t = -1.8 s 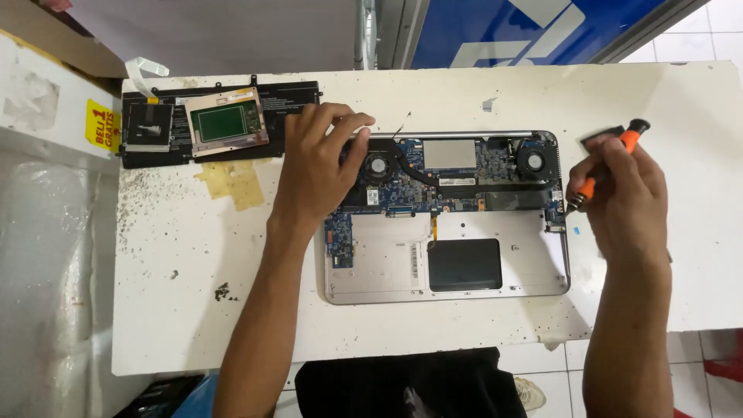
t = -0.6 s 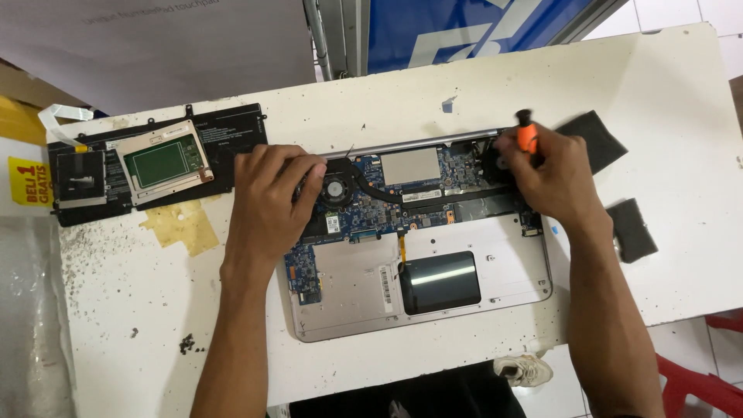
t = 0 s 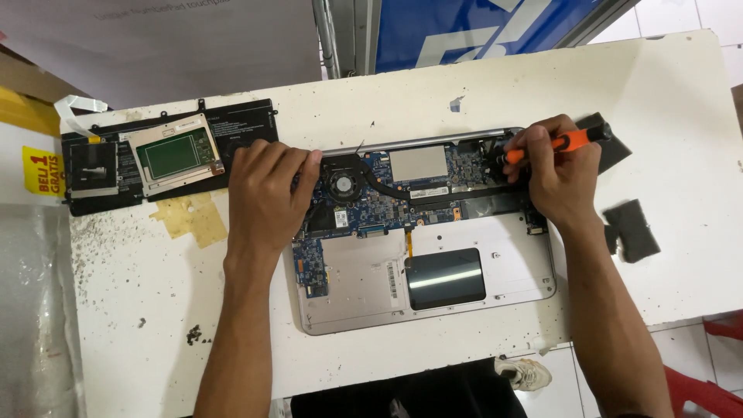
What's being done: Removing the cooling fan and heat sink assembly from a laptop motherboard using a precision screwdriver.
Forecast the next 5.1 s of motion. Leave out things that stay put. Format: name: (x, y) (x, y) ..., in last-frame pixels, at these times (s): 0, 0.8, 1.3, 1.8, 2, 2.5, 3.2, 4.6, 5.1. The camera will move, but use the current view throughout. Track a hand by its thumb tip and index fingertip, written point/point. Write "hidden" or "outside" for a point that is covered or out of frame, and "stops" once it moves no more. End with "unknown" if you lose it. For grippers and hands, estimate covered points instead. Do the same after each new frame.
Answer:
orange and black precision screwdriver: (553, 146) (553, 152) (546, 153) (553, 151) (550, 151) (565, 155) (439, 153) (401, 155) (396, 157)
left hand: (321, 154)/(313, 164) (326, 154)/(315, 166) (324, 155)/(316, 165) (326, 156)/(317, 166) (327, 155)/(317, 169) (316, 155)/(303, 171) (330, 200)/(305, 165) (332, 171)/(328, 165) (330, 175)/(329, 167)
right hand: (531, 127)/(521, 145) (533, 131)/(521, 147) (524, 134)/(514, 147) (534, 130)/(521, 147) (529, 134)/(519, 146) (558, 132)/(532, 145) (412, 168)/(414, 160) (382, 170)/(382, 165) (370, 171)/(371, 162)

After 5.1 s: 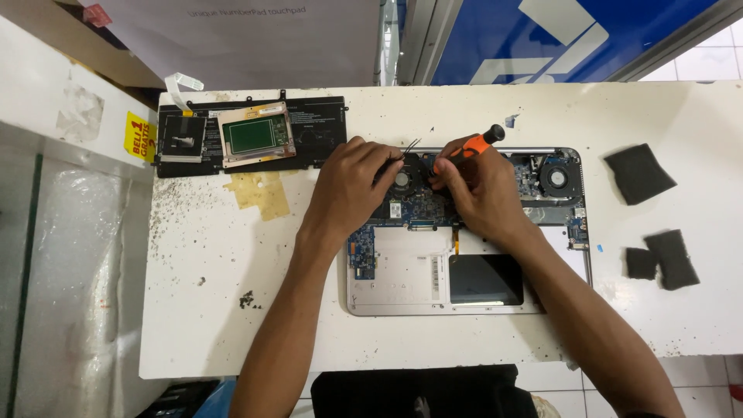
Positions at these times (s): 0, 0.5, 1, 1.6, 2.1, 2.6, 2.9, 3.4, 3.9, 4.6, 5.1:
orange and black precision screwdriver: (467, 152) (445, 152) (438, 160) (432, 171) (430, 174) (426, 179) (428, 175) (425, 180) (426, 176) hidden hidden
left hand: (403, 162)/(401, 157) (386, 150)/(387, 149) (381, 153)/(381, 151) (399, 193)/(393, 166) (377, 156)/(379, 152) (375, 155)/(376, 149) (375, 159)/(377, 152) (374, 158)/(378, 152) (391, 165)/(387, 158) stops
right hand: (441, 162)/(442, 155) (422, 172)/(443, 129) (426, 144)/(445, 150) (427, 155)/(458, 154) (437, 166)/(443, 164) (442, 184)/(424, 182) (434, 171)/(443, 158) (448, 180)/(426, 172) (443, 176)/(436, 168) (445, 187)/(446, 173) (455, 181)/(449, 169)

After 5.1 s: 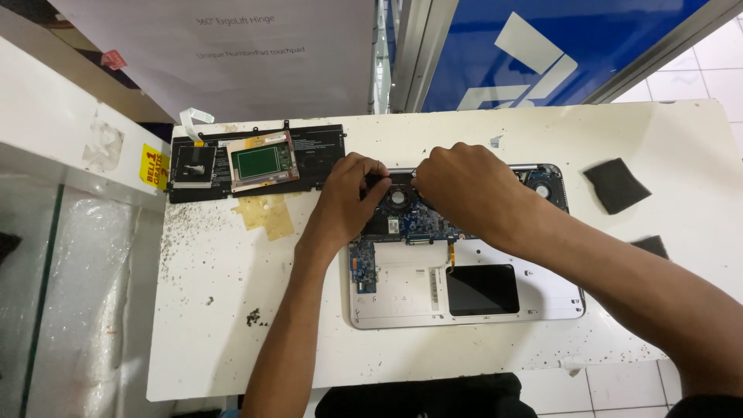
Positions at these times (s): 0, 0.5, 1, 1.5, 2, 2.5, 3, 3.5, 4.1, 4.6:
right hand: (447, 194)/(441, 183) (445, 201)/(434, 188) (441, 200)/(431, 187) (445, 198)/(429, 187) (429, 197)/(421, 183) (436, 199)/(425, 188) (433, 196)/(405, 173) (439, 193)/(403, 164) (416, 183)/(406, 150) (435, 193)/(408, 165)

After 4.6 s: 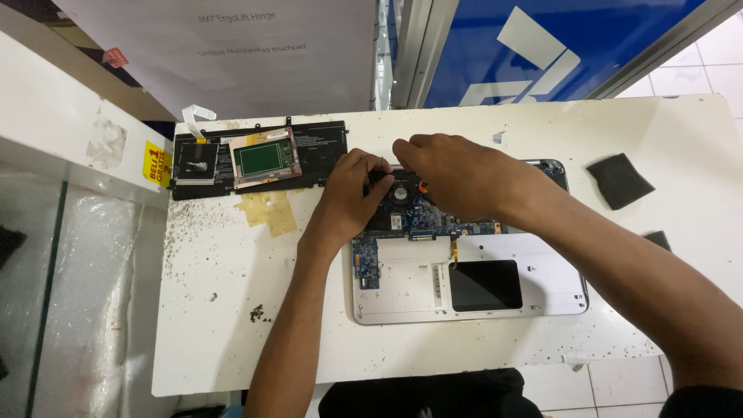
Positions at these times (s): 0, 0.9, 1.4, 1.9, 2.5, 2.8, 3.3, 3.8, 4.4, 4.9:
left hand: (390, 176)/(390, 173) (409, 193)/(395, 181) (410, 200)/(399, 195) (415, 199)/(400, 193) (413, 202)/(402, 193) (414, 201)/(397, 196) (415, 200)/(405, 191) stops
right hand: (437, 188)/(410, 161) (424, 181)/(407, 158) (426, 183)/(401, 160) (425, 178)/(405, 152) (422, 177)/(402, 150) (422, 180)/(408, 150) (424, 197)/(394, 156) (435, 186)/(410, 155) (435, 198)/(406, 179) (431, 194)/(402, 171)

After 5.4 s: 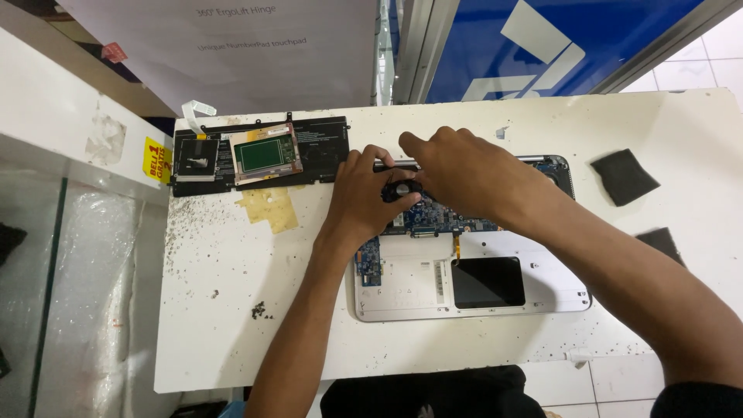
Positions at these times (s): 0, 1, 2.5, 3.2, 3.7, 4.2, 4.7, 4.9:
orange and black precision screwdriver: hidden hidden hidden (430, 181) (477, 180) (479, 184) stops
left hand: (418, 195)/(407, 187) (418, 194)/(403, 191) (421, 193)/(404, 190) (417, 195)/(411, 182) (417, 195)/(414, 177) (416, 195)/(412, 178) (415, 195)/(414, 181) (424, 196)/(421, 180)
right hand: (428, 178)/(413, 153) (434, 183)/(407, 151) (434, 183)/(407, 146) (440, 184)/(420, 154) (463, 198)/(462, 175) (468, 200)/(472, 178) (468, 201)/(475, 183) (472, 204)/(479, 186)

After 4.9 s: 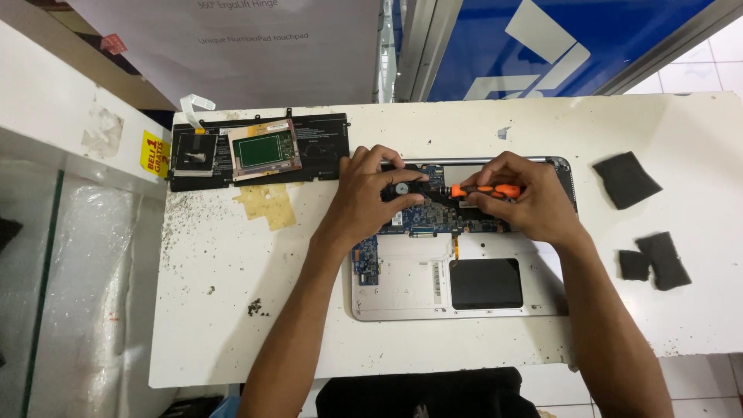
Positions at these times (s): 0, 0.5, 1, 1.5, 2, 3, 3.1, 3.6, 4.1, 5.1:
left hand: (423, 198)/(420, 181) (425, 190)/(418, 187) (342, 186)/(346, 188) (257, 309)/(261, 308) (254, 309)/(261, 305) (264, 320)/(268, 303) (263, 321)/(268, 304) (269, 318)/(270, 306) (272, 331)/(261, 310) (263, 319)/(267, 302)
right hand: (470, 207)/(478, 189) (468, 211)/(478, 192) (482, 200)/(494, 183) (481, 197)/(497, 184) (483, 199)/(499, 186) (486, 198)/(497, 193) stops

